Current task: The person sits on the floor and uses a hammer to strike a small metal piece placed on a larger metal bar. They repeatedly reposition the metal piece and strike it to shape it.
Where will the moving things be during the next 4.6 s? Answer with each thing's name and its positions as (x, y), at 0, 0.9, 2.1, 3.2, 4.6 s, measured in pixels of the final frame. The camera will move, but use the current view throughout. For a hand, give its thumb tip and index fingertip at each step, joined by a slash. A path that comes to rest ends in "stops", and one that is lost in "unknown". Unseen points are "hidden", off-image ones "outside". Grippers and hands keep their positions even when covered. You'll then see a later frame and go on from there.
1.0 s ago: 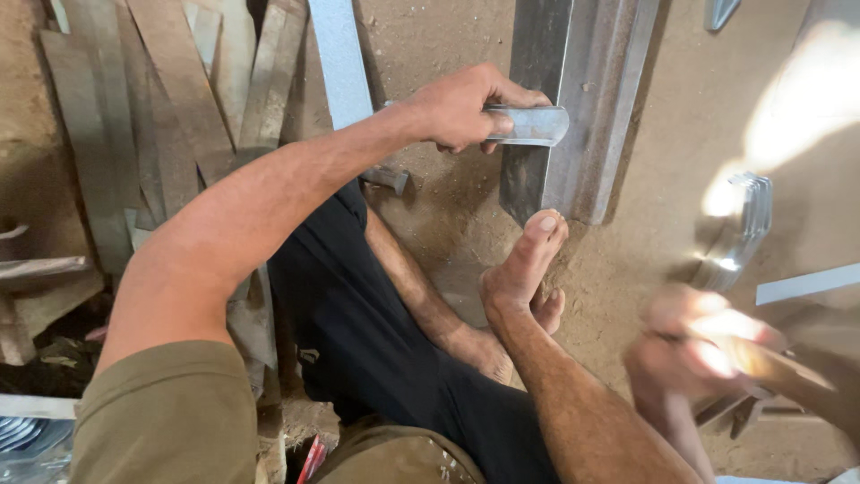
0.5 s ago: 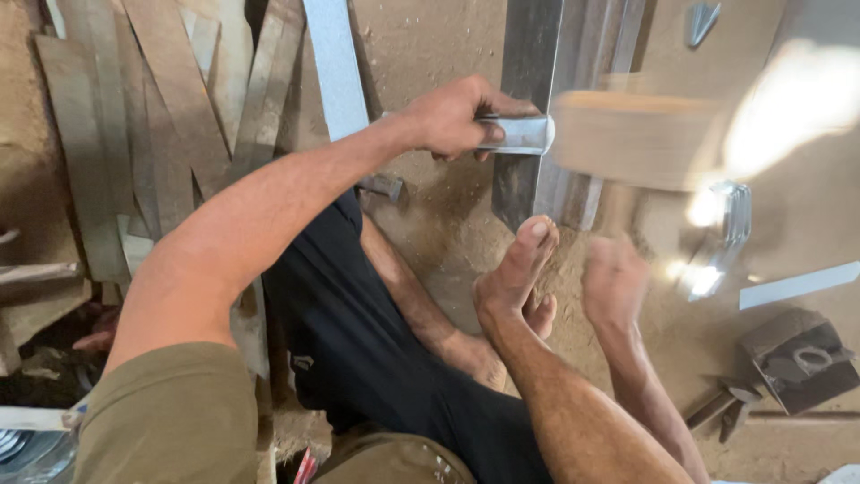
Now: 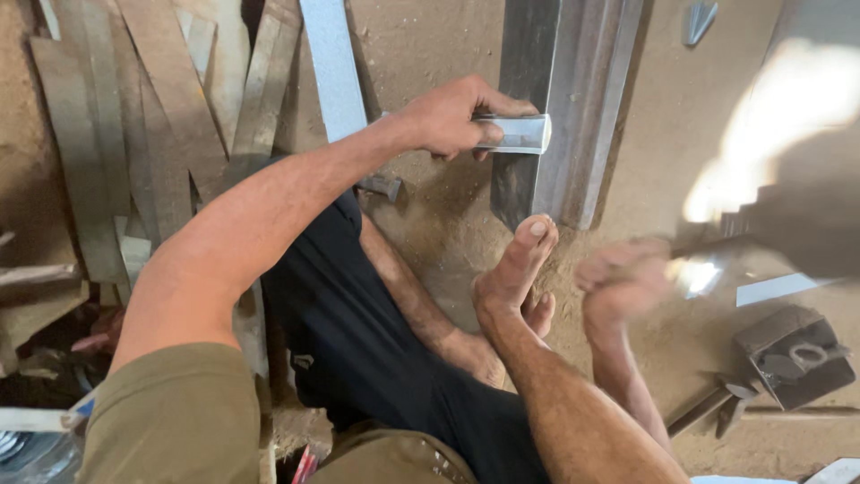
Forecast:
small curved sheet-metal piece: (505, 133) (537, 146) (517, 120) (560, 120) (483, 125)
wooden mallet: (800, 215) (639, 193) (609, 142) (707, 144) (628, 142)
left hand: (493, 129)/(536, 105) (493, 147)/(504, 147) (505, 116)/(533, 95) (511, 121)/(521, 109) (439, 121)/(436, 120)
right hand: (652, 240)/(609, 256) (609, 143)/(600, 140) (592, 246)/(596, 256) (640, 228)/(630, 240) (593, 240)/(584, 264)

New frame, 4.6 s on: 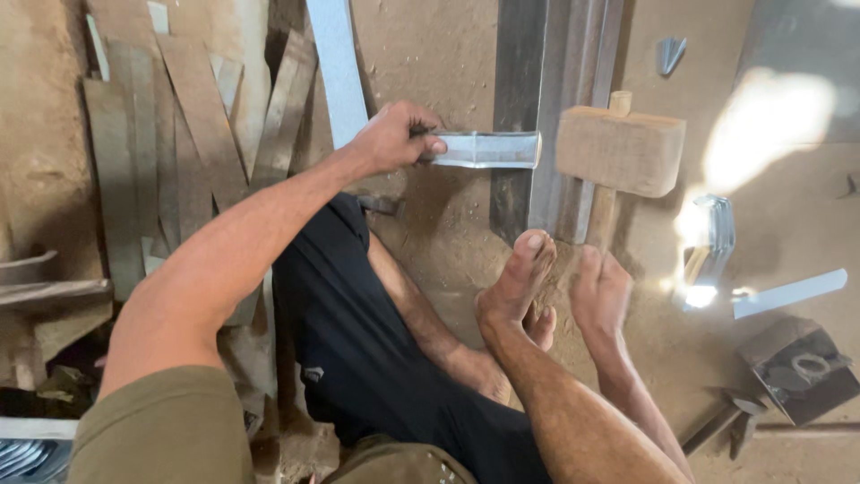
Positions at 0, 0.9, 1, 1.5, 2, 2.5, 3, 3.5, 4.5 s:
small curved sheet-metal piece: (481, 149) (712, 234) hidden hidden hidden hidden hidden hidden hidden
wooden mallet: (617, 161) (620, 206) stops
stack of bent metal pieces: (708, 249) (700, 241) (708, 240) (789, 239) (788, 281) stops
stack of flat shiny metal strips: (339, 67) (339, 67) (339, 67) (339, 67) (339, 67) (327, 26) (347, 23) (476, 83) (464, 69)
small steel hammer: (380, 204) (380, 204) (380, 204) (380, 204) (380, 204) (380, 204) (380, 204) (385, 192) (395, 169)
left hand: (441, 146)/(438, 146) (494, 203)/(499, 197) (498, 206)/(502, 200) (485, 201)/(490, 194) (477, 192)/(476, 176) (372, 35)/outside outside (494, 47)/(446, 4) (386, 171)/(403, 144)
right hand: (590, 254)/(584, 277) (710, 247)/(725, 247) (710, 241)/(731, 241) (768, 235)/(811, 233) (592, 234)/(603, 230) (583, 236)/(616, 226) (533, 239)/(517, 233) (536, 240)/(522, 228) (582, 240)/(622, 229)

